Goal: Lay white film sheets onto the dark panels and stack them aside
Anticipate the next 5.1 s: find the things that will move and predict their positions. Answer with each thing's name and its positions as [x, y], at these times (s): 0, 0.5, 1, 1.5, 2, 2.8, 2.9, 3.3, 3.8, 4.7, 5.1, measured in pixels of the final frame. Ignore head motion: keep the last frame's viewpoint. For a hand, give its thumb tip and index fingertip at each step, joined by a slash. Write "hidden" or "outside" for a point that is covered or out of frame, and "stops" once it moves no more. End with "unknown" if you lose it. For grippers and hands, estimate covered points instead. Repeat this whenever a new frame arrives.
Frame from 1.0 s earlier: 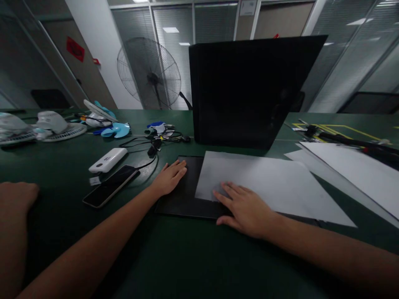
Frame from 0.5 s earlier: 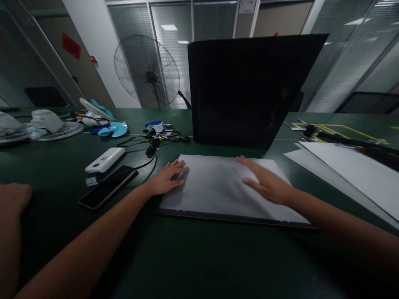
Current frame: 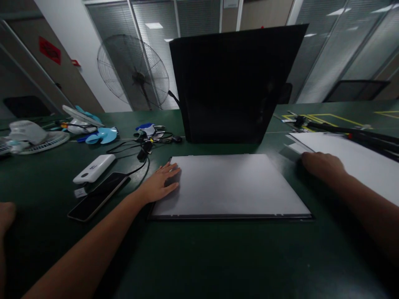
translucent film sheet: [346, 176] [266, 181] [223, 177] [222, 182] [221, 184] [221, 184] [221, 184] hidden hidden hidden hidden
opaque white film sheet: [358, 162] [358, 162] [358, 162] [358, 162] [332, 170] [302, 180] [287, 178] [241, 185] [223, 182] stops
translucent film sheet: hidden hidden hidden hidden hidden [345, 158] [345, 158] [345, 158] [345, 158] [353, 159] [302, 175]
left hand: [178, 184]/[181, 169] [178, 179]/[179, 168] [178, 180]/[176, 165] [177, 177]/[178, 169] [177, 178]/[178, 168] [176, 175]/[176, 168] [175, 173]/[176, 167] [176, 174]/[175, 165] [169, 178]/[176, 167] [178, 180]/[178, 167] [177, 177]/[178, 167]
right hand: [303, 160]/[305, 163] [238, 204]/[229, 187] [246, 189]/[243, 176] [248, 188]/[244, 170] unknown

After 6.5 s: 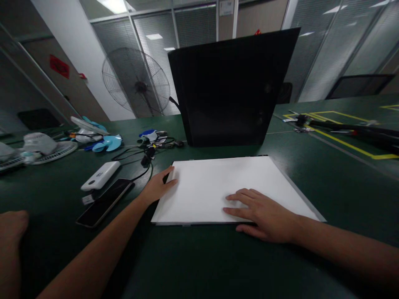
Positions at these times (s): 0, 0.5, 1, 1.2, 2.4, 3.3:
dark display panel: [225, 187] [225, 187] [225, 187] [225, 187] [226, 185] [228, 179]
opaque white film sheet: [226, 189] [226, 189] [226, 189] [226, 189] [225, 182] [227, 176]
translucent film sheet: [229, 189] [226, 188] [225, 187] [224, 187] [223, 182] [225, 177]
left hand: [177, 180]/[174, 168] [176, 178]/[177, 173] [173, 177]/[177, 172] [171, 177]/[177, 172] [163, 180]/[173, 169] [171, 180]/[177, 170]
right hand: [240, 230]/[223, 211] [240, 230]/[222, 206] [238, 229]/[221, 206] [238, 228]/[221, 206] [255, 222]/[241, 214] [253, 203]/[250, 202]

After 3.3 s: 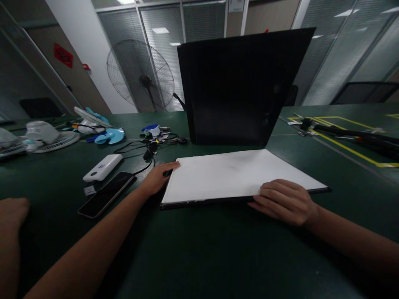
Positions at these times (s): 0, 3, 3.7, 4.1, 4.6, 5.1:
dark display panel: [233, 177] [267, 213] [235, 190] stops
opaque white film sheet: [233, 174] [342, 163] [342, 163] [342, 163] [365, 171] [279, 175]
translucent film sheet: [233, 174] [376, 185] [336, 159] [350, 164] [368, 162] [363, 168]
left hand: [174, 175]/[181, 166] [175, 170]/[178, 169] [186, 186]/[185, 170] [185, 181]/[181, 167] [185, 180]/[182, 166] [183, 177]/[181, 166]
right hand: [259, 202]/[256, 201] [338, 290]/[299, 269] [301, 155]/[305, 162] [304, 156]/[306, 163] [315, 150]/[312, 140] [254, 199]/[242, 191]

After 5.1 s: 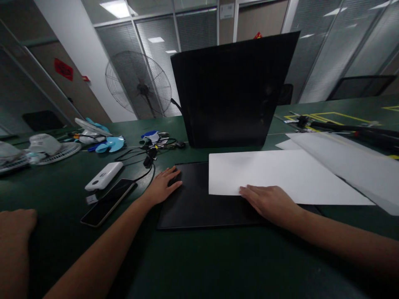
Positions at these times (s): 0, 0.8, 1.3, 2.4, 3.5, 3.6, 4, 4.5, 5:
translucent film sheet: hidden hidden hidden [344, 170] [226, 200] [226, 199] [239, 185] [227, 189] [228, 189]
opaque white film sheet: [274, 175] [239, 189] [230, 190] stops
right hand: [252, 200]/[240, 193] [245, 235]/[229, 198] [246, 225]/[226, 205] [309, 158]/[312, 160] [245, 239]/[224, 200] [246, 231]/[227, 196] [243, 219]/[233, 188] [246, 230]/[227, 205] [253, 197]/[240, 182]

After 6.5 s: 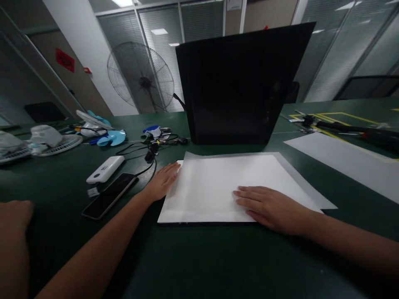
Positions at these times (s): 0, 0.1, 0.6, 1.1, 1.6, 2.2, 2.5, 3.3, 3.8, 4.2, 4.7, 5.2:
translucent film sheet: [349, 160] [349, 160] [349, 160] [349, 160] [353, 163] [355, 173] [280, 172] [243, 183] [235, 187] [236, 187] [235, 187] [232, 187]
translucent film sheet: [244, 180] [245, 183] [234, 183] [232, 187] [231, 188] [231, 188] [231, 188] hidden hidden hidden hidden hidden
left hand: [177, 174]/[180, 166] [173, 170]/[179, 166] [179, 179]/[177, 165] [178, 180]/[181, 167] [177, 180]/[181, 167] [182, 181]/[181, 167] [182, 178]/[181, 166] [179, 179]/[183, 167] [179, 179]/[182, 167] [181, 181]/[181, 167] [182, 183]/[181, 166] [182, 184]/[180, 167]
right hand: [250, 214]/[235, 204] [250, 216]/[234, 205] [252, 231]/[231, 214] [252, 193]/[249, 172] [297, 157]/[310, 145] [303, 160]/[305, 161] [257, 196]/[251, 194] [248, 220]/[240, 188] [251, 231]/[233, 199] [254, 230]/[234, 198] [256, 231]/[235, 199] [272, 170]/[271, 159]

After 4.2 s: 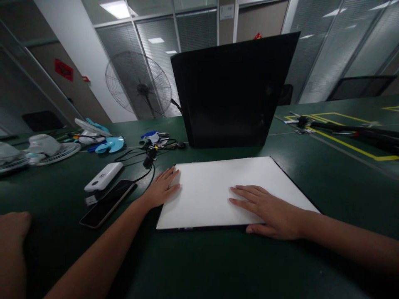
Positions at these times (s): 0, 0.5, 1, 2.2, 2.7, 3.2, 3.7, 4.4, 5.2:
left hand: [179, 185]/[179, 172] [180, 188]/[178, 171] [180, 189]/[178, 172] [180, 180]/[178, 168] [178, 177]/[178, 167] [177, 178]/[179, 167] [178, 177]/[179, 167] [180, 177]/[183, 171] [171, 176]/[178, 169]
right hand: [251, 232]/[230, 201] [252, 233]/[231, 201] [268, 171]/[266, 161] [268, 168]/[262, 159] [269, 168]/[263, 160] [269, 169]/[264, 161] [263, 179]/[254, 169] [251, 235]/[229, 201] [266, 233]/[247, 222]

